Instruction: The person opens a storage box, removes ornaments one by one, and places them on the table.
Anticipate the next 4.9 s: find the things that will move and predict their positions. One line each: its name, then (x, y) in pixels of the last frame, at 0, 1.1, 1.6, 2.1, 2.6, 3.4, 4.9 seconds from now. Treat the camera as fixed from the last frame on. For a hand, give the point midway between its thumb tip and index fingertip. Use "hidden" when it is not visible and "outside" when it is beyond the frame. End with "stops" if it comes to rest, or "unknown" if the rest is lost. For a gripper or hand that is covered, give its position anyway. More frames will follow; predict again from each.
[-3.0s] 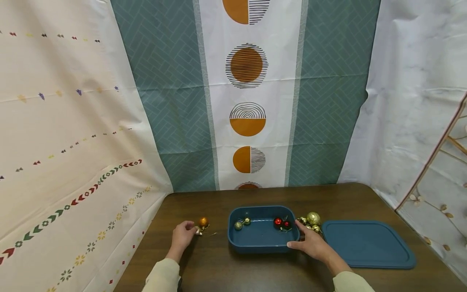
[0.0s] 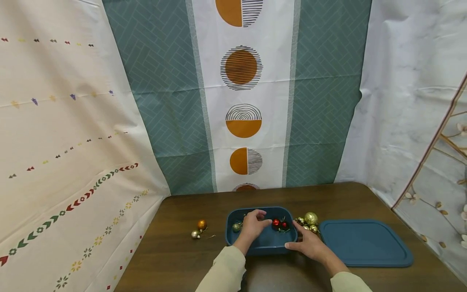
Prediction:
bright red ball ornament: (276, 222) (276, 222) (276, 222) (275, 221) (272, 216) (265, 207) (215, 200)
left hand: (267, 218) (273, 220) (274, 221) (273, 222) (270, 217) (264, 208) (212, 202)

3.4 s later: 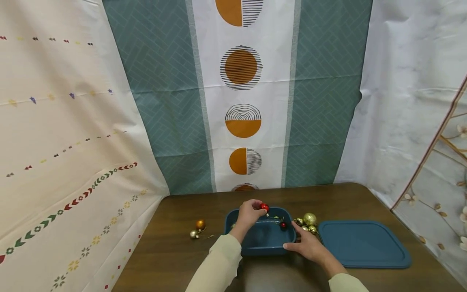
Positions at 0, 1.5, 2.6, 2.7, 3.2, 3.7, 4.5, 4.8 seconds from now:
bright red ball ornament: (264, 208) (214, 200) (185, 219) (184, 221) (185, 224) (186, 226) stops
left hand: (263, 209) (211, 202) (181, 220) (180, 221) (181, 225) (182, 228) (179, 228) (177, 225)

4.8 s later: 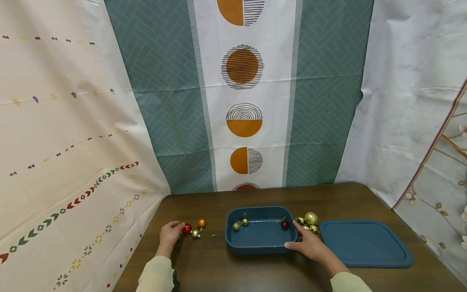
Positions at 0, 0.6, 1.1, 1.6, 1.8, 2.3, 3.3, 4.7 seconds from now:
left hand: (179, 224) (177, 219) (191, 209) (215, 203) (223, 203) (240, 205) (275, 217) (285, 223)

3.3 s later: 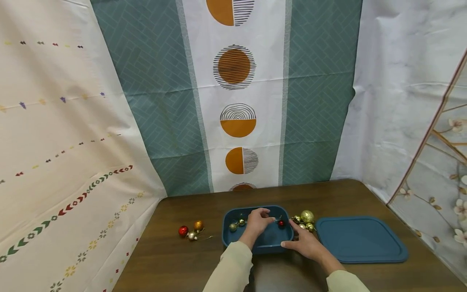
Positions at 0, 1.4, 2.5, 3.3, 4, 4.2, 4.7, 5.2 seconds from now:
small dark red ball ornament: (281, 223) (282, 224) (270, 214) (243, 210) (217, 215) (207, 218) (193, 227) (180, 235)
left hand: (271, 216) (281, 223) (270, 216) (243, 212) (215, 217) (205, 219) (183, 229) (179, 237)

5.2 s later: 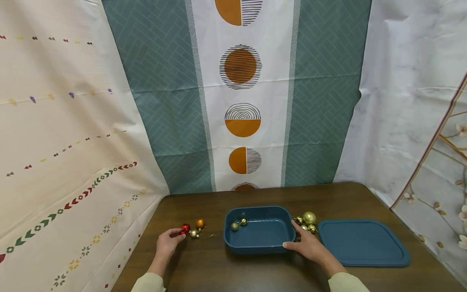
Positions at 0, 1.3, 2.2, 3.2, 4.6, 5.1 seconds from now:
left hand: (181, 235) (179, 232) (197, 218) (226, 233) stops
right hand: (286, 232) (286, 233) (291, 220) (258, 213) (241, 221) (249, 215)

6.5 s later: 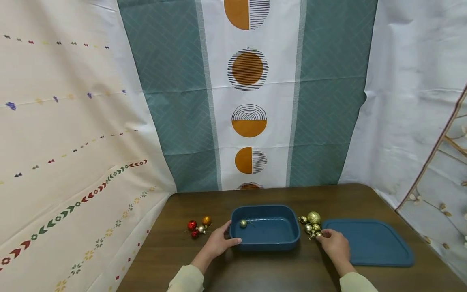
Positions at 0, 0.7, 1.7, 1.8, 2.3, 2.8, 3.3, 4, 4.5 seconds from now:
small glittery gold ball ornament: (243, 223) (243, 223) (243, 223) (243, 223) (243, 223) (243, 223) (242, 223) (243, 219) (252, 211)
right hand: (318, 234) (309, 215) (274, 210) (271, 211) (254, 215) (243, 219) (240, 223) (242, 220) (252, 211)

